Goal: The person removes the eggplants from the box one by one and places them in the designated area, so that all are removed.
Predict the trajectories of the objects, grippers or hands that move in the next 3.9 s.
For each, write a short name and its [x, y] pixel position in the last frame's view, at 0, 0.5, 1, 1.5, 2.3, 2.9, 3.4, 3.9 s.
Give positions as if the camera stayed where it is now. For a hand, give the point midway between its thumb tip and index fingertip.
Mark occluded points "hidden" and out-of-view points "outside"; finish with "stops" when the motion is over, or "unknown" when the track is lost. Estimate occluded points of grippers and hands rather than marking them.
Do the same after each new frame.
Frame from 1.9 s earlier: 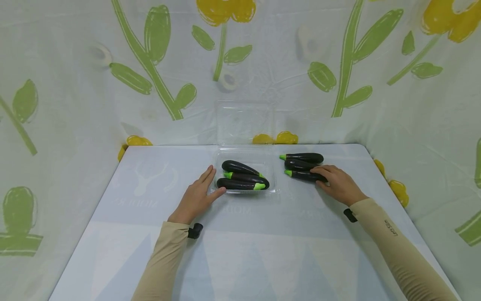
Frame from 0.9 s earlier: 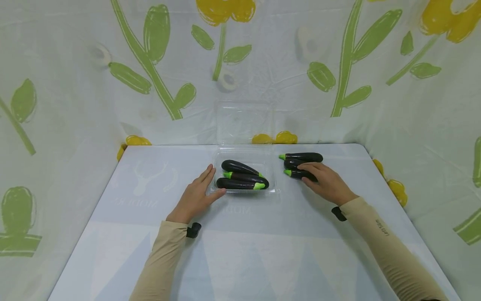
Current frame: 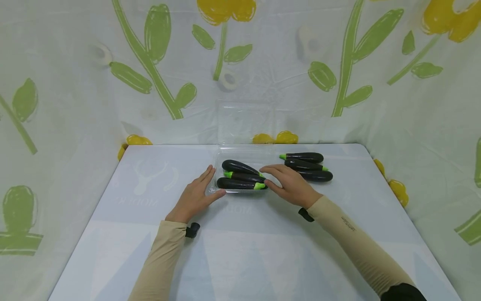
right hand: [261, 178] [239, 172] [229, 176] [226, 183] [226, 185] [225, 183] stops

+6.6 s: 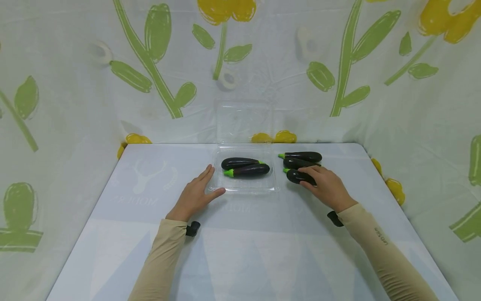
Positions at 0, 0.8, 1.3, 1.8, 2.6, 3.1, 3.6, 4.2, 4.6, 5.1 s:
right hand: [299, 178] [298, 182] [298, 181] [298, 176] [279, 162] [260, 165] [250, 170] [249, 171] stops

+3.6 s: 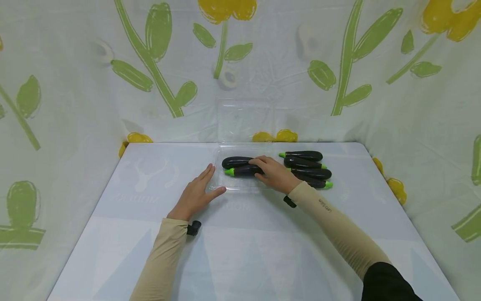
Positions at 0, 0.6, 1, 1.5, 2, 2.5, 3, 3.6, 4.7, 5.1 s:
dark purple eggplant with green stem: [248, 171] [249, 171] [248, 172] [248, 173] [251, 168] [270, 162] [303, 166] [311, 183] [308, 193] [308, 192]
right hand: [251, 170] [249, 170] [249, 173] [249, 174] [253, 170] [276, 166] [307, 170] [316, 187] [314, 194] [317, 192]

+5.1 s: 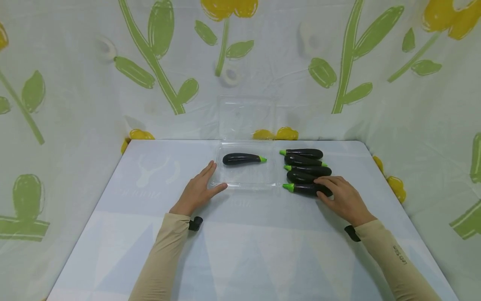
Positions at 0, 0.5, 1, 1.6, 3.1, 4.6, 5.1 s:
dark purple eggplant with green stem: [243, 158] [243, 158] [243, 158] [243, 158] [243, 158] [246, 139] [269, 139]
right hand: [316, 189] [308, 180] [283, 175] [253, 158] [234, 160] [237, 138] [262, 136]

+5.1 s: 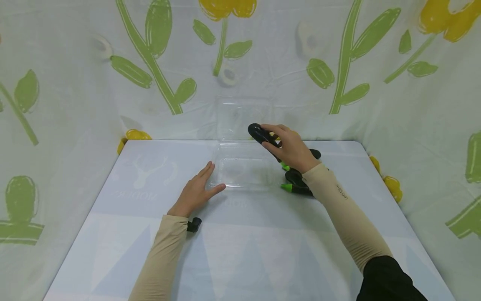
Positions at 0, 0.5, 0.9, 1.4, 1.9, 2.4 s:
dark purple eggplant with green stem: [268, 140] [303, 145] [324, 157] [336, 168] [335, 172] [332, 173]
right hand: [261, 136] [299, 140] [322, 149] [334, 157] stops

